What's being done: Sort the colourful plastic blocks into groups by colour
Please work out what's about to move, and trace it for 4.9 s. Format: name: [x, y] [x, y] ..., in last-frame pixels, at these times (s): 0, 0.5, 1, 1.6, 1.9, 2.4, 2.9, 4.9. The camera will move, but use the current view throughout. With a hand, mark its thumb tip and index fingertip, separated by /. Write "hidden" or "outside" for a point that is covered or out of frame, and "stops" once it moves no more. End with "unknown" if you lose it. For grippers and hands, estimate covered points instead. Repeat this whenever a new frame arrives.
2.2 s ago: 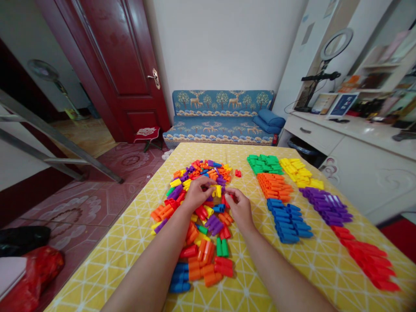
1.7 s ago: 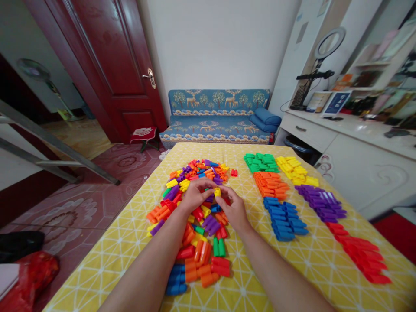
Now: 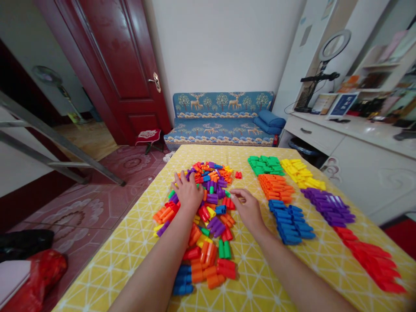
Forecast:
yellow block: hidden hidden [198, 190] [212, 190] [223, 198] [227, 197] [231, 193] [311, 171]
left hand: [200, 183]/[195, 174] [194, 188]/[199, 181] [195, 199]/[201, 182] [208, 190]/[213, 180] [225, 194]/[227, 181] [216, 177]/[213, 168] [203, 173]/[204, 168] [221, 186]/[220, 184]
right hand: [233, 195]/[231, 193] [232, 199]/[229, 200] [231, 199]/[228, 201] [225, 202]/[225, 189] [225, 203]/[224, 190] [230, 198]/[230, 192] [233, 198]/[234, 189] [310, 162]/[314, 164]

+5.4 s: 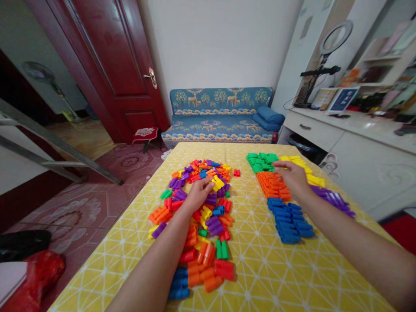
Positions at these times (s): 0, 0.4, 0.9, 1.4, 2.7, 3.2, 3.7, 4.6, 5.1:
yellow block: [218, 183] [212, 179] [214, 182] [215, 181] [214, 182] [218, 191] [223, 189] [223, 192] [259, 168]
left hand: [218, 184]/[219, 183] [208, 177]/[210, 178] [211, 181]/[214, 181] [212, 182]/[213, 180] [212, 183]/[214, 179] [217, 188]/[219, 180] [221, 191]/[223, 185] [222, 192]/[224, 189] [220, 190]/[222, 191]
right hand: [275, 171]/[273, 166] [235, 214]/[220, 202] [233, 201]/[231, 203] [232, 210]/[231, 208] [290, 221]/[282, 214] [222, 200]/[219, 182] [229, 192]/[224, 191] [227, 193]/[224, 189] [264, 168]/[266, 167]

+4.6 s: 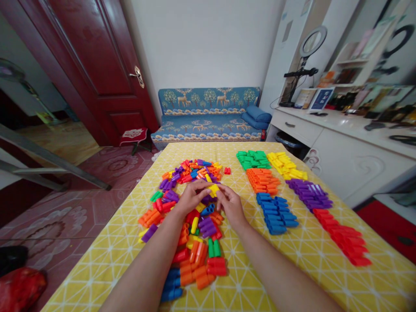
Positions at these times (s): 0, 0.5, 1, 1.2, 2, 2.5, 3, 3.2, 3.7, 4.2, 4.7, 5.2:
yellow block: [213, 190] [247, 165] [283, 152] [283, 152] hidden hidden hidden hidden hidden hidden hidden hidden
left hand: [212, 190]/[215, 188] [211, 188]/[212, 189] [211, 187]/[213, 189] [211, 188]/[214, 189] [209, 183]/[210, 188] [143, 165]/[148, 166] [183, 222]/[175, 192] [198, 209]/[189, 182] [190, 181]/[190, 175] [190, 183]/[192, 178] stops
right hand: [217, 191]/[215, 187] [251, 165]/[253, 164] [286, 150]/[286, 148] [285, 149]/[285, 148] [237, 172]/[235, 170] [199, 233]/[208, 202] [207, 217]/[219, 194] [210, 208]/[222, 188] [206, 187]/[202, 179] [213, 170]/[216, 163] [204, 212]/[208, 188] [205, 217]/[206, 193]

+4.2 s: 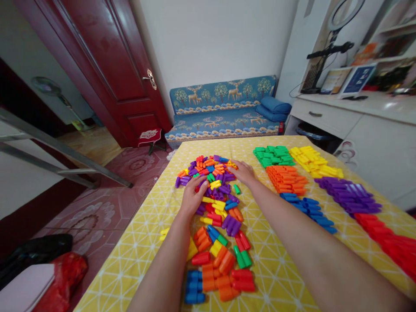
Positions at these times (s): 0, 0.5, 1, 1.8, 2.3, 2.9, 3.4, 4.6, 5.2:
orange block: hidden [226, 187] [226, 189] [226, 188] [233, 190] [238, 187] [236, 184] [265, 173] [284, 167]
right hand: [229, 168]/[232, 161] [223, 213]/[226, 188] [224, 219]/[224, 194] [225, 217]/[223, 198] [233, 205]/[234, 194] [245, 200]/[245, 187] [240, 187]/[239, 183] [263, 178]/[263, 169] [287, 171]/[281, 164]

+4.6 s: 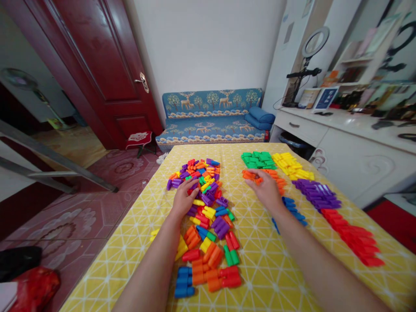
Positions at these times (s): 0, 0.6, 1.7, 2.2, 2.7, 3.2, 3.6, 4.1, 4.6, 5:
orange block: [250, 175] [267, 170] hidden hidden hidden hidden hidden hidden hidden hidden
orange block: hidden hidden hidden hidden [212, 172] [212, 174] [230, 190] [234, 195] [239, 191] [237, 196]
right hand: [248, 179]/[248, 172] [269, 173]/[265, 167] [220, 203]/[217, 190] [218, 194]/[214, 184] [222, 183]/[218, 176] [214, 177]/[208, 173] [228, 197]/[232, 187] [237, 191]/[243, 204] [239, 196]/[239, 183] [236, 199]/[235, 193]

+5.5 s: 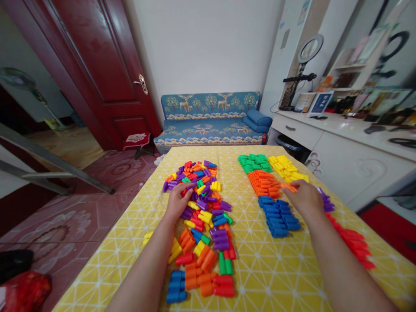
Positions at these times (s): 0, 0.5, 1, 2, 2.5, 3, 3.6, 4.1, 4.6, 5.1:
orange block: [289, 186] [282, 191] stops
red block: hidden hidden hidden hidden hidden [193, 219] [230, 201] [217, 200] [219, 197] [215, 198]
thin yellow block: hidden hidden hidden hidden hidden hidden [223, 206] [215, 201] [206, 196] hidden
left hand: [192, 189]/[194, 185] [192, 189]/[194, 185] [191, 190]/[195, 185] [191, 189]/[194, 185] [191, 189]/[194, 184] [191, 189]/[193, 184] [191, 189]/[193, 185] [212, 200]/[214, 192] [212, 198]/[213, 195] [216, 192]/[220, 192]
right hand: [282, 186]/[289, 184] [283, 192]/[285, 193] [275, 182]/[274, 178] [205, 222]/[201, 209] [194, 241]/[182, 233] [200, 217]/[197, 217] [231, 195]/[229, 194] [221, 197]/[219, 194] [225, 195]/[222, 191] [222, 196]/[219, 193]

